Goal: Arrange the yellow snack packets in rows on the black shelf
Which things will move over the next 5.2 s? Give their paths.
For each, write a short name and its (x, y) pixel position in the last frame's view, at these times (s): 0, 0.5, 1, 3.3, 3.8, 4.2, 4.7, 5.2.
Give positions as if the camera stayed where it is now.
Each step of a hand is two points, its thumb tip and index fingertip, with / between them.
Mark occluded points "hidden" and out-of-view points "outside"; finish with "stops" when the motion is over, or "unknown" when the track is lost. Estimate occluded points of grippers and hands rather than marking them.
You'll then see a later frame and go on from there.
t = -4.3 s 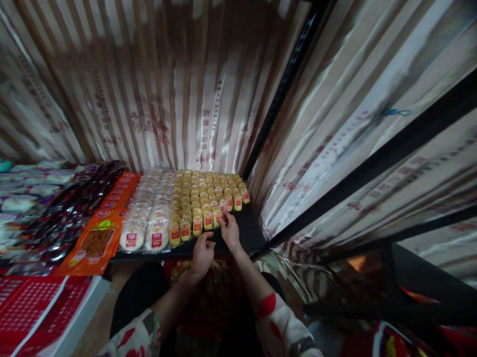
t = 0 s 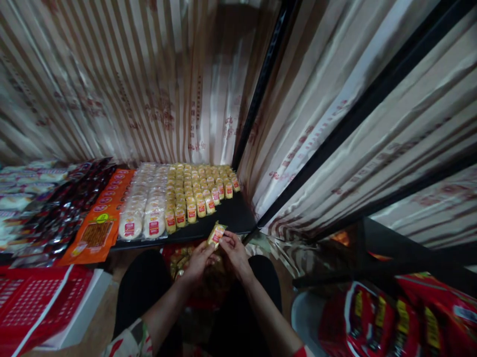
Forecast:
yellow snack packet with red label: (216, 235) (224, 211) (219, 200) stops
yellow snack packet with red label: hidden hidden hidden hidden hidden hidden (217, 250) (224, 231)
left hand: (217, 243)/(217, 243) (218, 229)/(221, 220) (213, 226)/(219, 216) unknown
right hand: (220, 238)/(223, 232) (226, 214)/(228, 208) (223, 202)/(223, 199) (225, 253)/(221, 250) (223, 254)/(223, 251) unknown

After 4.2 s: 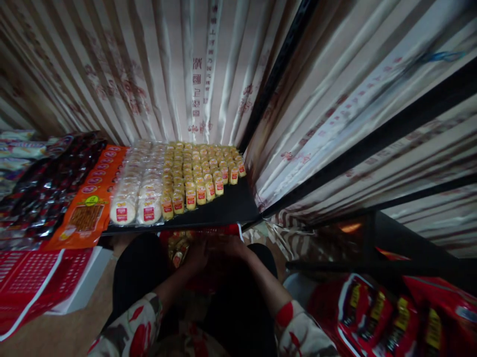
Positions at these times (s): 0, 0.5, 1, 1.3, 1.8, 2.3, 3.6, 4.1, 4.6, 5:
yellow snack packet with red label: hidden (217, 239) (226, 221) (233, 205) (230, 179) (228, 178) stops

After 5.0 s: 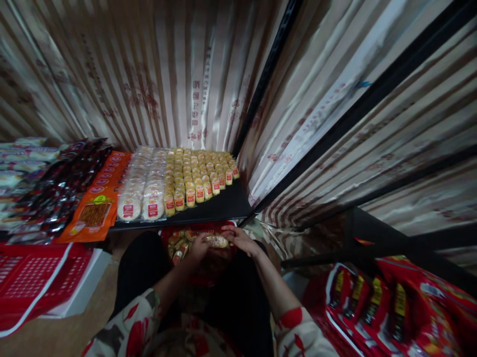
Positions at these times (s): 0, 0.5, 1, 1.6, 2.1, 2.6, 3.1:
yellow snack packet with red label: (217, 241) (217, 233) (222, 229) (220, 221) (230, 190) (225, 182) (224, 183)
left hand: (214, 242)/(213, 236) (210, 232)/(216, 238) (215, 230)/(216, 231) (219, 219)/(219, 213) (220, 211)/(225, 202) (221, 209)/(223, 199) (225, 208)/(223, 198)
right hand: (223, 237)/(220, 230) (228, 227)/(223, 224) (228, 224)/(228, 227) (224, 228)/(222, 217) (229, 194)/(234, 191) (225, 186)/(228, 186) (225, 188)/(226, 186)

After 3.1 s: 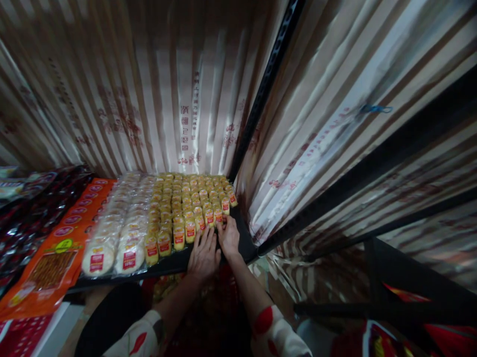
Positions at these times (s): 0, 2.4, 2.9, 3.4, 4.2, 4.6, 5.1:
yellow snack packet with red label: hidden hidden (202, 292) (204, 300) (221, 251) (232, 215) (228, 211)
right hand: (220, 222)/(221, 218) (205, 292)/(209, 282) (202, 305)/(205, 284) (209, 319)/(204, 307) (227, 270)/(227, 252) (234, 223)/(237, 213) (230, 218)/(230, 209)

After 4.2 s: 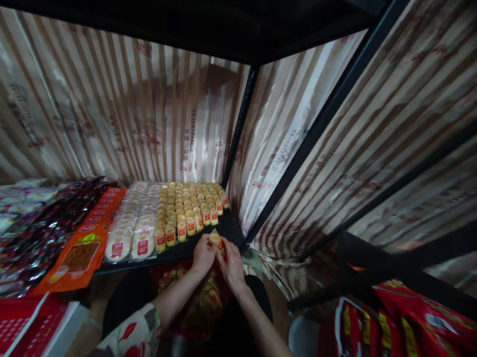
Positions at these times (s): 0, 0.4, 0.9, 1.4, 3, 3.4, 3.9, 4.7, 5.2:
yellow snack packet with red label: (216, 240) (224, 213) (221, 211) stops
yellow snack packet with red label: hidden hidden hidden hidden hidden hidden (205, 270) (219, 245) (212, 240)
left hand: (214, 244)/(214, 239) (226, 225)/(225, 216) (224, 223)/(226, 214) (224, 226)/(226, 218) (202, 294)/(207, 296) (207, 277)/(210, 275) (206, 273)/(204, 265) (217, 247)/(214, 241) (208, 240)/(206, 237)
right hand: (220, 251)/(220, 238) (225, 218)/(228, 211) (223, 215)/(223, 209) (222, 215)/(222, 209) unknown

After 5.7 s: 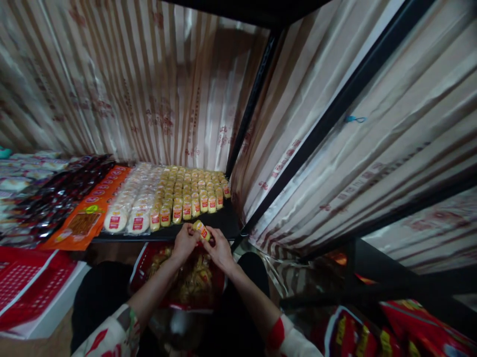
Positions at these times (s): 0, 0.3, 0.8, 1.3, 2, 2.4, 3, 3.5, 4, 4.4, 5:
yellow snack packet with red label: (202, 231) (200, 237) (204, 236) (224, 209) (230, 197) (230, 197) (232, 195) (229, 196) (230, 194) (227, 197) (236, 194)
left hand: (198, 232)/(196, 228) (197, 238)/(195, 228) (200, 236)/(199, 227) (220, 212)/(219, 201) (229, 199)/(230, 196) (231, 197)/(232, 196) (235, 184)/(237, 185) (231, 184)/(232, 186) (232, 187)/(230, 188) (226, 180)/(227, 183) (231, 188)/(232, 189)
right hand: (204, 241)/(203, 227) (203, 248)/(201, 236) (207, 245)/(206, 234) (224, 217)/(227, 211) (230, 203)/(231, 197) (230, 203)/(230, 195) (231, 199)/(235, 194) (229, 200)/(231, 194) (230, 198)/(232, 193) (226, 203)/(230, 198) (235, 200)/(240, 196)

